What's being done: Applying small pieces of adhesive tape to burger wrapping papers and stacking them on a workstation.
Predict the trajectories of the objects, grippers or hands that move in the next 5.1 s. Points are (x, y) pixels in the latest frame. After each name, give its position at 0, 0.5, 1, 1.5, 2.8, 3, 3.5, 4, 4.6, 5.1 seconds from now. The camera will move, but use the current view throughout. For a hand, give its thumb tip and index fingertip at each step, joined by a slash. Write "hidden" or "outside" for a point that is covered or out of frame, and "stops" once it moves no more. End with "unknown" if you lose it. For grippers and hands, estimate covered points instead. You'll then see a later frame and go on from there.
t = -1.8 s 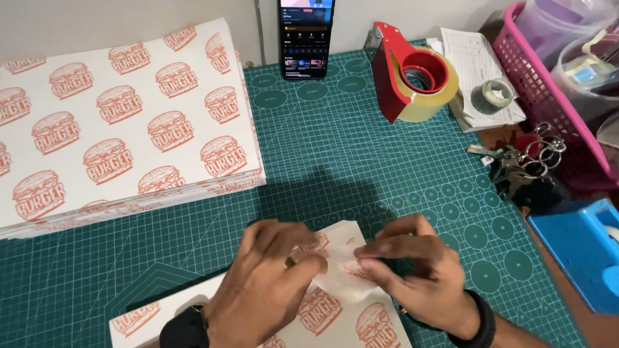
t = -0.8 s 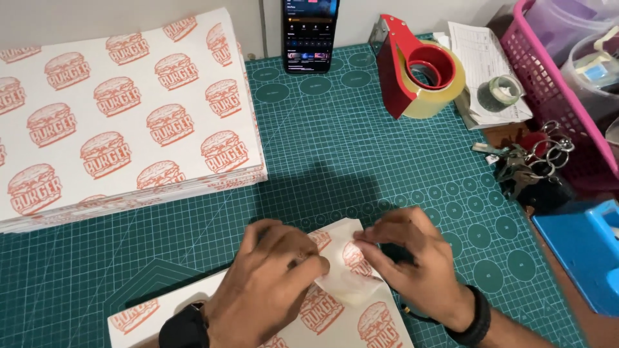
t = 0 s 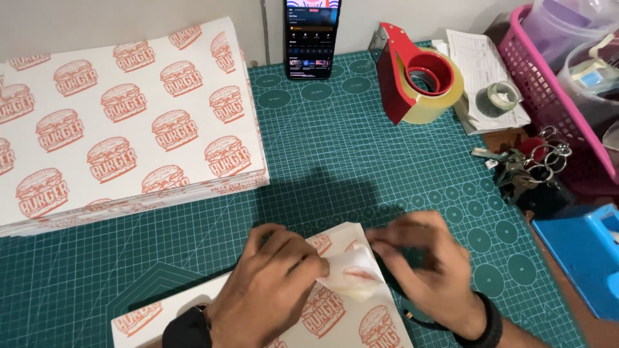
left hand: (308, 262)/(319, 274) (307, 265)/(321, 271) (303, 265)/(319, 274) (300, 268)/(321, 272) (305, 266)/(320, 274) (309, 269)/(320, 272) (313, 269)/(324, 264) (308, 267)/(320, 269) (311, 268)/(327, 261) (309, 270)/(326, 260)
right hand: (376, 250)/(388, 239) (372, 258)/(380, 246) (367, 256)/(376, 242) (361, 254)/(373, 238) (359, 252)/(371, 230) (357, 254)/(371, 237) (360, 252)/(372, 233) (363, 249)/(375, 233) (359, 252)/(372, 232) (357, 254)/(371, 232)

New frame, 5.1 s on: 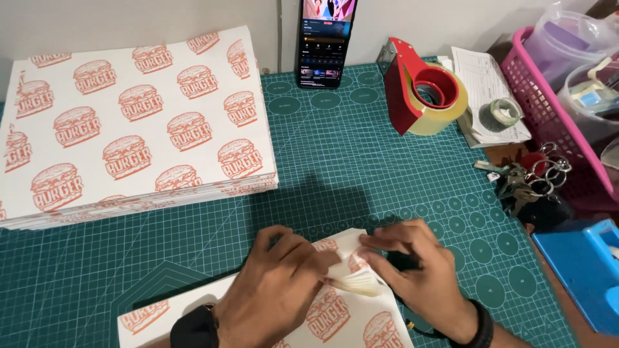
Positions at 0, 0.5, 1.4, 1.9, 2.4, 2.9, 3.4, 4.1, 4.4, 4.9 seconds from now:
batch of burger-print wrapping papers: (311, 319) (312, 318) (315, 305) (314, 308) (312, 310) (309, 319) (310, 319) stops
left hand: (316, 274)/(333, 264) (310, 266)/(327, 272) (321, 272)/(324, 279) (314, 271)/(329, 276) (306, 269)/(325, 275) (323, 272)/(330, 267) (322, 275)/(329, 268) (316, 270)/(330, 269) (317, 265)/(330, 276) (319, 272)/(332, 277)
right hand: (362, 260)/(376, 239) (366, 256)/(378, 237) (373, 254)/(378, 235) (369, 262)/(372, 247) (365, 257)/(370, 237) (372, 254)/(379, 242) (379, 261)/(386, 245) (366, 257)/(375, 238) (380, 266)/(389, 255) (373, 269)/(385, 255)

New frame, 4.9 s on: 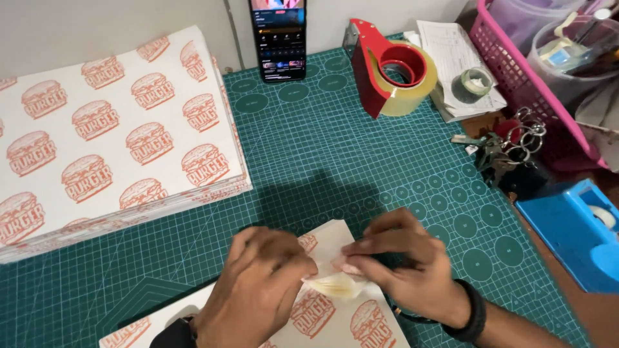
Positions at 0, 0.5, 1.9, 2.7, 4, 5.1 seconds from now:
left hand: (298, 269)/(312, 272) (296, 269)/(309, 274) (295, 272)/(308, 279) (293, 270)/(309, 275) (299, 269)/(308, 273) (283, 266)/(303, 270)
right hand: (352, 259)/(362, 244) (352, 258)/(355, 238) (346, 250)/(351, 227) (346, 253)/(353, 233) (348, 253)/(350, 236) (350, 245)/(352, 226)

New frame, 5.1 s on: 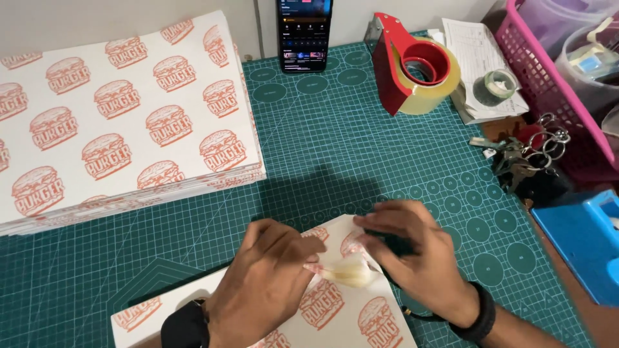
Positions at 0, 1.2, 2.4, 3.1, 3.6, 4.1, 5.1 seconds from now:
left hand: (295, 257)/(315, 262) (296, 257)/(313, 271) (311, 262)/(322, 272) stops
right hand: (363, 240)/(366, 222) (375, 249)/(386, 233) (356, 251)/(361, 223) (355, 250)/(360, 234) (356, 243)/(358, 228) (358, 243)/(366, 223) (355, 247)/(359, 233)

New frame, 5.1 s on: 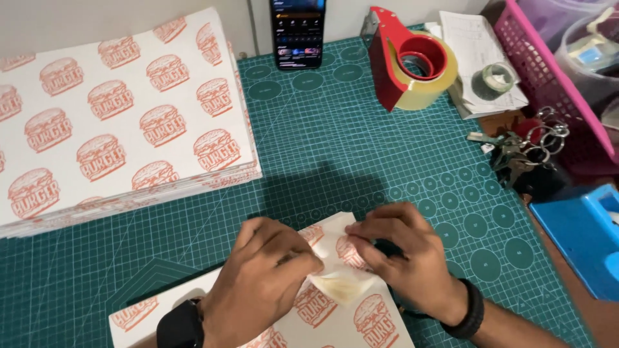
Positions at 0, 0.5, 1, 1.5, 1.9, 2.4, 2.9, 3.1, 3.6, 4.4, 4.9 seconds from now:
batch of burger-print wrapping papers: (300, 309) (300, 309) (299, 310) (299, 309) (300, 309) (301, 307) (300, 308) (304, 309) (299, 314) outside outside
left hand: (306, 256)/(314, 271) (298, 255)/(315, 258) (297, 254)/(311, 261) (305, 257)/(314, 269) (308, 256)/(315, 268) (306, 251)/(316, 264) (303, 252)/(313, 269) (298, 257)/(316, 263) (323, 271)/(320, 255) outside outside
right hand: (352, 244)/(356, 231) (355, 239)/(356, 221) (362, 240)/(366, 221) (367, 259)/(365, 239) (357, 257)/(358, 241) (366, 254)/(363, 239) (356, 253)/(355, 232) (363, 282)/(360, 271) (365, 284)/(383, 268) (418, 196)/(416, 179) (418, 194)/(405, 164)

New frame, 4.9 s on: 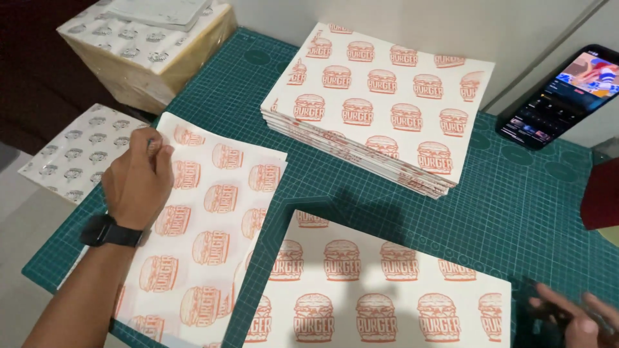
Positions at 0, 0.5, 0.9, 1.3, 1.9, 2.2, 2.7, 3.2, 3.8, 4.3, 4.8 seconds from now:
batch of burger-print wrapping papers: (189, 232) (190, 205) (181, 193) (203, 188) stops
few burger-print wrapping sheets: (377, 300) (377, 300) (377, 300) (377, 300) (377, 300) (377, 300) (377, 300) (409, 317) (408, 323) (413, 323) (413, 325)
left hand: (164, 150)/(155, 142) (176, 167)/(164, 155) (163, 165)/(154, 153) (166, 159)/(161, 162) (182, 117)/(191, 135) (453, 243)/(447, 248) (476, 269)/(477, 259) (474, 279)/(472, 271) (453, 278)/(458, 282) (466, 276)/(463, 290) (466, 290)/(470, 298)
right hand: (576, 323)/(576, 286) (560, 325)/(556, 304) (547, 323)/(543, 297) (540, 316)/(534, 286) (518, 316)/(518, 296) (505, 315)/(520, 297) (499, 316)/(517, 301) (509, 326)/(536, 323) (499, 317)/(522, 307) outside/(526, 341) (510, 330)/(543, 324)

